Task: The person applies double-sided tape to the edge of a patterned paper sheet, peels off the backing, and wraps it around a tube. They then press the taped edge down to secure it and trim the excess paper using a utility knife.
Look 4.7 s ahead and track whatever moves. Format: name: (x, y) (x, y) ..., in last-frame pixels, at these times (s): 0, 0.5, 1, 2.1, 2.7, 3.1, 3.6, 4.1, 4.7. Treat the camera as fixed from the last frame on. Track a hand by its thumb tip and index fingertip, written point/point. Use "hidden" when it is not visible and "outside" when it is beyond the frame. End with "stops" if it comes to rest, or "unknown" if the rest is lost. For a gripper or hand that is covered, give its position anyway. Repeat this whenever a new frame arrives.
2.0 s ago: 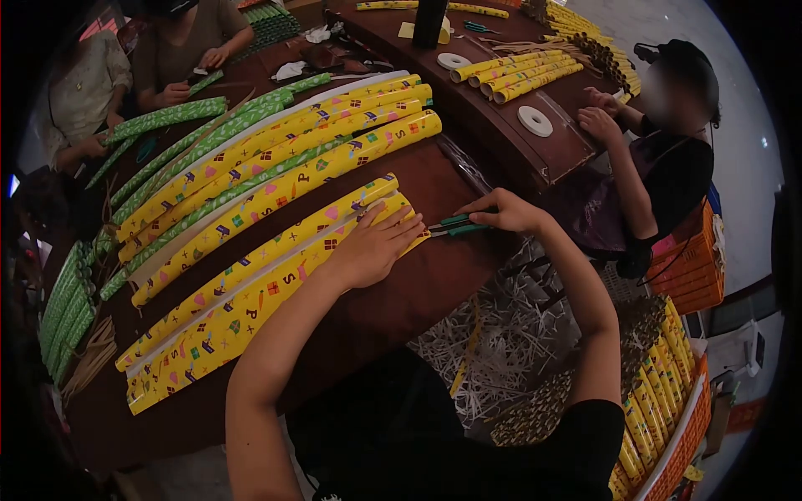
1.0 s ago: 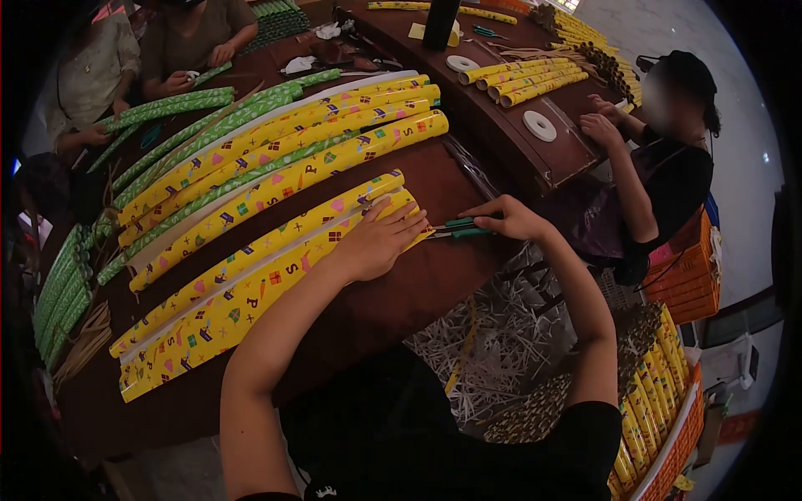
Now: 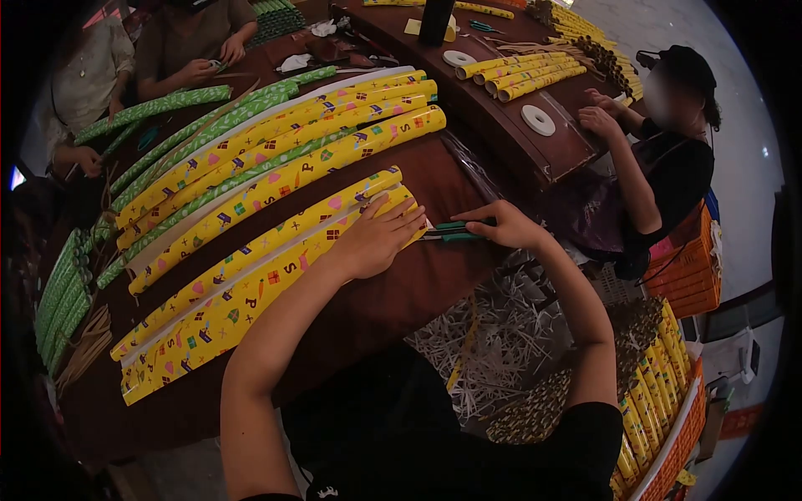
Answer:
green-handled cutter: (451, 230) (447, 232) (445, 237) (438, 242) (438, 245) (431, 248) (428, 251) (426, 252) (423, 256)
right hand: (467, 228)/(455, 220) (464, 230)/(451, 220) (462, 234)/(449, 225) (456, 240)/(445, 230) (455, 244)/(443, 234) (450, 248)/(440, 239) (444, 250)/(435, 238) (442, 248)/(433, 235) (442, 254)/(432, 243)

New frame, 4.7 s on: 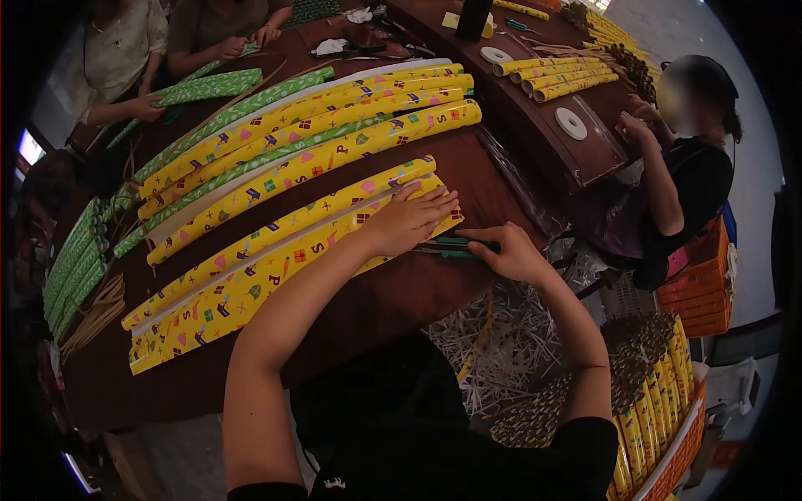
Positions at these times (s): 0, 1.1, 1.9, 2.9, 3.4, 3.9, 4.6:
green-handled cutter: (452, 247) (442, 250) (440, 252) (438, 252) (436, 252) (430, 255) (422, 261)
right hand: (471, 247)/(462, 234) (460, 250)/(451, 237) (460, 250)/(451, 239) (460, 251)/(451, 237) (457, 252)/(447, 238) (448, 254)/(438, 239) (444, 260)/(435, 246)

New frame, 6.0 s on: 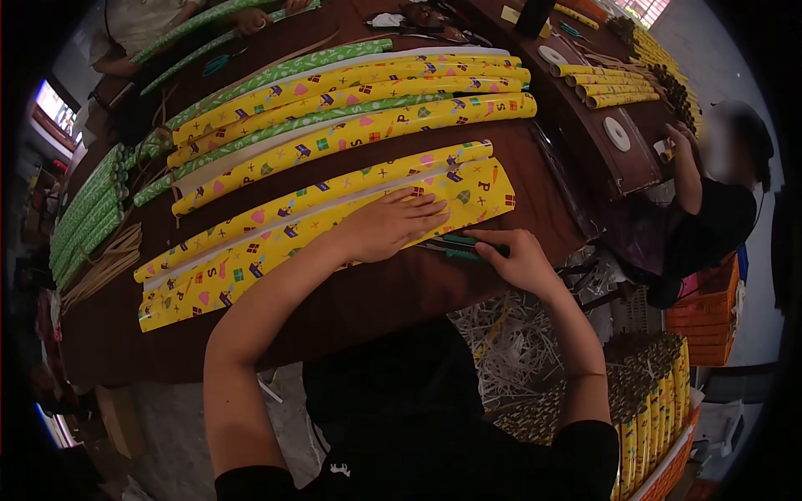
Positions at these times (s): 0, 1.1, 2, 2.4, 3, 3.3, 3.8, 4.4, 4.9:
green-handled cutter: (456, 247) (440, 250) (429, 254) (424, 259) (423, 259) (412, 263) stops
right hand: (478, 248)/(470, 233) (462, 250)/(456, 237) (452, 257)/(445, 244) (447, 259)/(441, 244) (442, 261)/(438, 248) (435, 266)/(430, 253) stops

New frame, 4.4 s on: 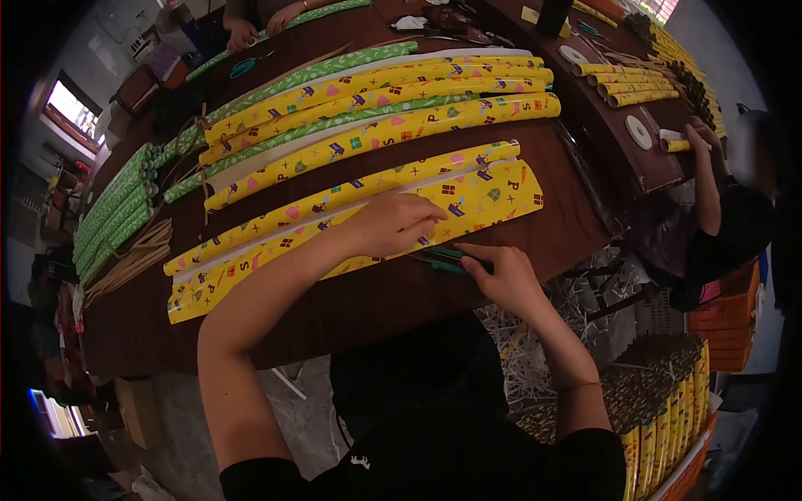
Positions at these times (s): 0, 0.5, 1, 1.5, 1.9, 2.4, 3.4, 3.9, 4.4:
green-handled cutter: (444, 259) (442, 259) (440, 259) (431, 262) (427, 265) (417, 268) (392, 278) (383, 279) (369, 284)
left hand: (431, 222)/(437, 224) (386, 255)/(404, 241) (382, 254)/(405, 242) (380, 244)/(406, 231) stops
right hand: (465, 262)/(462, 248) (464, 261)/(462, 245) (460, 261)/(456, 248) (453, 264)/(449, 250) (448, 268)/(445, 254) (437, 270)/(434, 255) (412, 282)/(409, 268) (402, 283)/(399, 270) (390, 289)/(388, 274)

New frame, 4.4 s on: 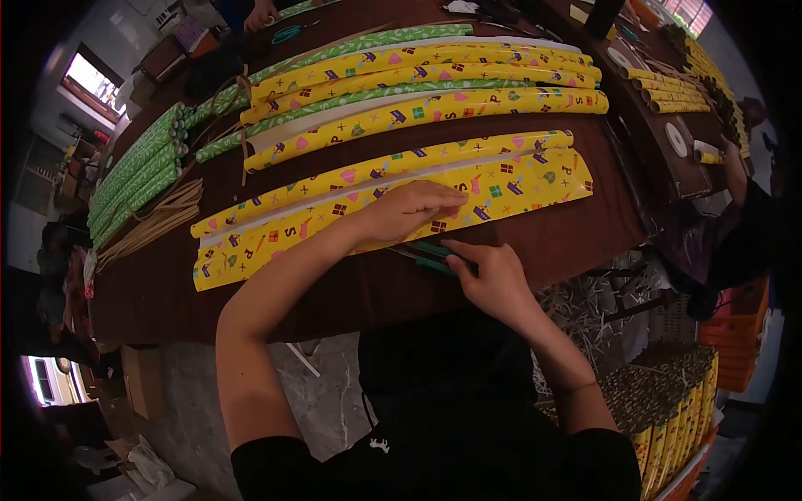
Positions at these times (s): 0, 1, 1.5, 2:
left hand: (444, 210)/(466, 200) (439, 210)/(467, 209) (380, 240)/(404, 224) (359, 244)/(392, 229)

